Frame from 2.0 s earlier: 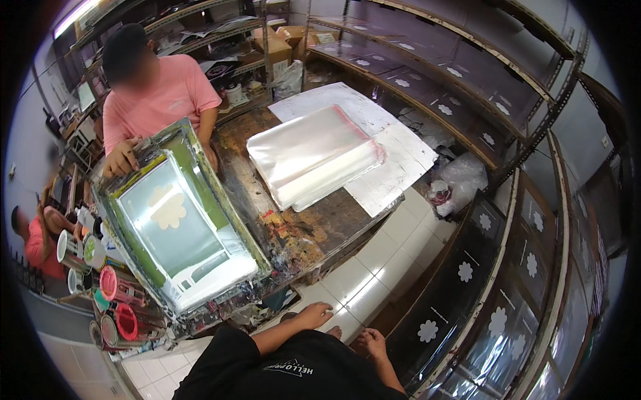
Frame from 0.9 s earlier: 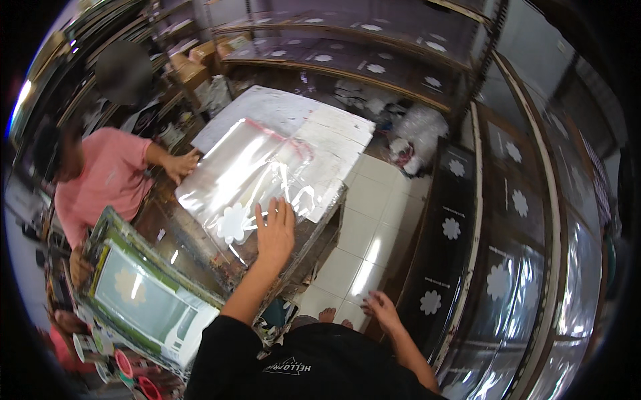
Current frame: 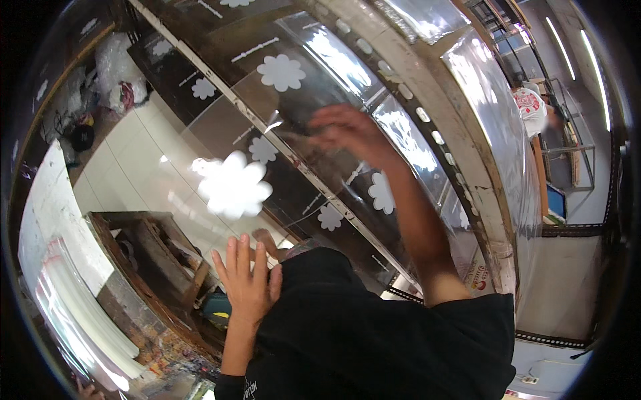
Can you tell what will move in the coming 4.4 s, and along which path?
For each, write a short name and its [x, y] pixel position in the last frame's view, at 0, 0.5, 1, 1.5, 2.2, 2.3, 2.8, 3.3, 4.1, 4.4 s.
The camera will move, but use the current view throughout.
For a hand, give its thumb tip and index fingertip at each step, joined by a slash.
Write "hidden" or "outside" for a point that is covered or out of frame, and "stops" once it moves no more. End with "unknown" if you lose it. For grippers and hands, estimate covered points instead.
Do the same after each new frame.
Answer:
clear plastic bag with white flower print: [268, 178] [418, 137] [412, 141] [412, 137] [414, 140] [415, 139] [419, 143] [419, 143] hidden hidden
left hand: [274, 266]/[260, 243] [225, 266]/[218, 257] [242, 289]/[237, 286] [245, 281]/[241, 278] [244, 284]/[239, 281] [246, 284]/[240, 281] [243, 285]/[238, 281] [238, 279]/[231, 275] [181, 303]/[158, 308] [183, 297]/[155, 303]
right hand: [327, 129]/[316, 112] [455, 173]/[451, 167] [451, 183]/[453, 178] [450, 179]/[452, 173] [453, 182]/[457, 176] [455, 182]/[459, 176] [441, 188]/[440, 185] [392, 122]/[388, 116] [224, 239]/[225, 239] [250, 207]/[251, 210]

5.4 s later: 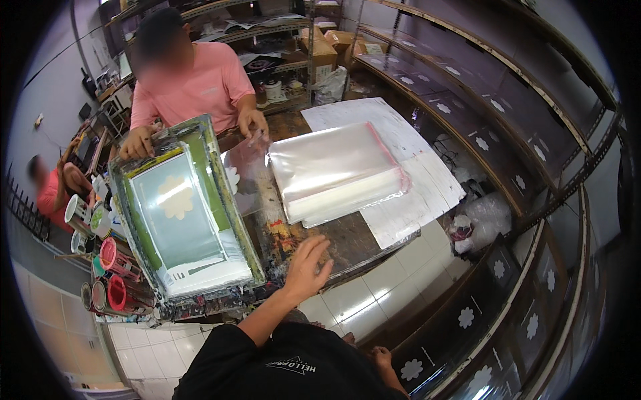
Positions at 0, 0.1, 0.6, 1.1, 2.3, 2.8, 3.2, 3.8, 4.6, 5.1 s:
clear plastic bag with white flower print: [252, 172] [252, 172] [356, 173] [431, 282] outside outside outside outside [488, 387] [488, 387]
left hand: [330, 263]/[327, 242] [329, 247]/[326, 223] [351, 197]/[357, 182] [378, 308]/[393, 297] [330, 321]/[337, 314] [324, 317]/[329, 312] [318, 317]/[323, 312] [318, 315]/[325, 311] [326, 314]/[329, 308] [345, 308]/[345, 300]
right hand: [374, 348]/[373, 348] [374, 352]/[372, 352] [372, 352]/[371, 353] [428, 285]/[420, 277] outside outside outside outside [418, 367]/[425, 359] [391, 305]/[389, 302]

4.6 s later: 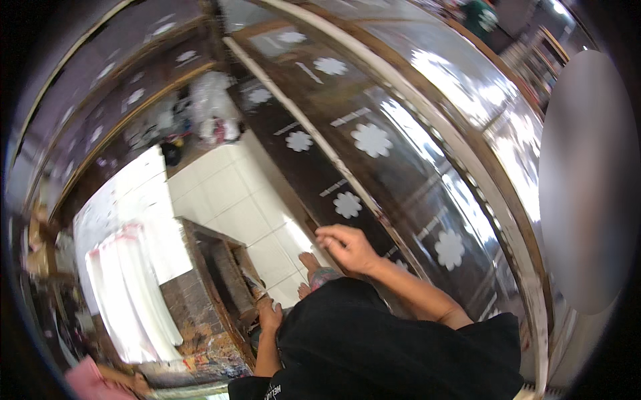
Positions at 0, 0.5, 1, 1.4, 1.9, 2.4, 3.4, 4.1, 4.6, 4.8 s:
clear plastic bag with white flower print: hidden hidden hidden hidden [139, 345] [143, 307] [333, 121] [413, 118] [420, 124] [422, 123]
left hand: [278, 304]/[273, 299] [263, 301]/[255, 298] [236, 310]/[212, 319] [231, 308]/[210, 317] [172, 325]/[145, 333] [173, 295]/[157, 287] [258, 250]/[250, 234] [272, 275]/[270, 270] [270, 279]/[267, 274] [271, 282]/[269, 277]
right hand: [327, 240]/[319, 230] [262, 246]/[260, 247] [285, 233]/[285, 233] [287, 219]/[288, 220] [277, 234]/[276, 235] [242, 233]/[240, 233] [389, 104]/[386, 94] [464, 165]/[473, 155] [467, 168]/[474, 153] [467, 169]/[474, 152]

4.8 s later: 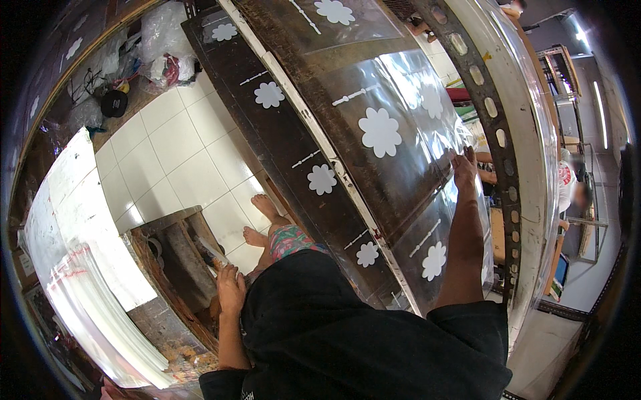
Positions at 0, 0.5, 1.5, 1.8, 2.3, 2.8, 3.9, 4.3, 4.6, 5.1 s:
clear plastic bag with white flower print: hidden hidden hidden hidden hidden hidden outside [130, 368] [136, 334] [168, 241]
left hand: [239, 275]/[236, 268] [237, 272]/[233, 265] [235, 272]/[232, 265] [236, 270]/[231, 261] [193, 304]/[180, 302] [203, 316]/[181, 327] [161, 369]/[142, 387] [149, 352]/[134, 355] [180, 322]/[155, 315] [242, 282]/[211, 263]
right hand: [456, 160]/[468, 146] [460, 157]/[470, 144] [450, 162]/[449, 155] [418, 108]/[414, 100] [183, 230]/[177, 230] [252, 203]/[254, 201] [254, 196]/[250, 192] [251, 201]/[254, 201] [148, 256]/[141, 249] [212, 181]/[186, 166]

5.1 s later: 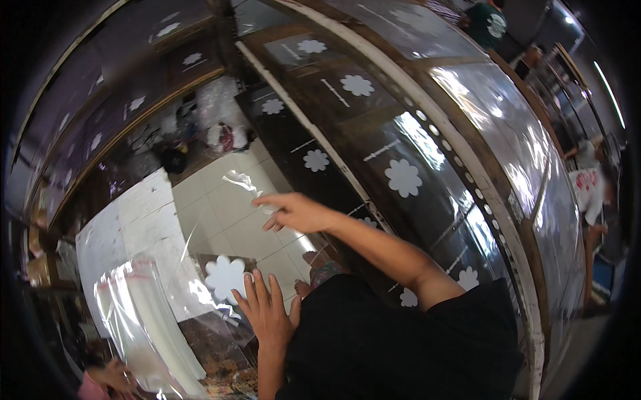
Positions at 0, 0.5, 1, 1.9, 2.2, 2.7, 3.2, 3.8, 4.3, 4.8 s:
clear plastic bag with white flower print: [238, 255] [389, 178] [415, 194] [413, 191] [414, 191] [411, 184] stops
left hand: [294, 298]/[270, 277] [287, 287]/[274, 269] [291, 302]/[283, 293] [286, 307]/[279, 299] [286, 307]/[280, 299] [285, 307]/[278, 299] [271, 291]/[266, 284] [232, 305]/[222, 306] [246, 331]/[232, 344] [185, 374]/[159, 378]
right hand: [277, 216]/[257, 205] [438, 201]/[444, 183] [445, 232]/[458, 222] [446, 230]/[461, 222] [439, 234]/[446, 222] [437, 230]/[439, 221] [315, 208]/[307, 195] [274, 236]/[272, 235] [252, 220]/[250, 220] [266, 222]/[265, 221]

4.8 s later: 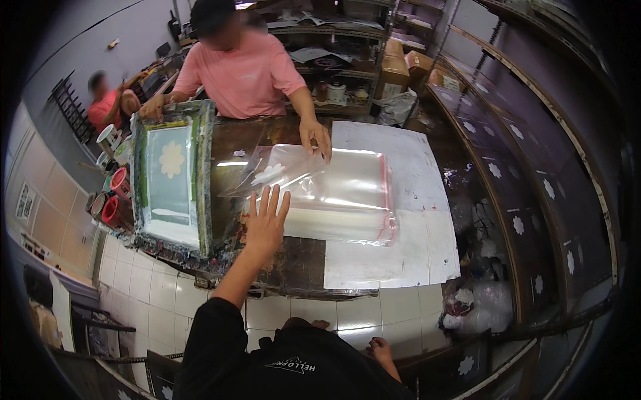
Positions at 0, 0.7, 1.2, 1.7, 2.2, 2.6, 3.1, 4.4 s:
clear plastic bag with white flower print: [282, 176] [373, 248] [433, 313] outside outside outside outside outside
left hand: [278, 219]/[285, 193] [349, 295]/[364, 276] [379, 340]/[401, 315] [383, 331]/[403, 321] [333, 336]/[336, 330] [313, 320]/[310, 315] [322, 323]/[319, 317] [362, 329]/[365, 323]
right hand: [371, 340]/[372, 338] [422, 303]/[421, 286] [437, 322]/[436, 314] outside outside outside outside [484, 379]/[486, 375]

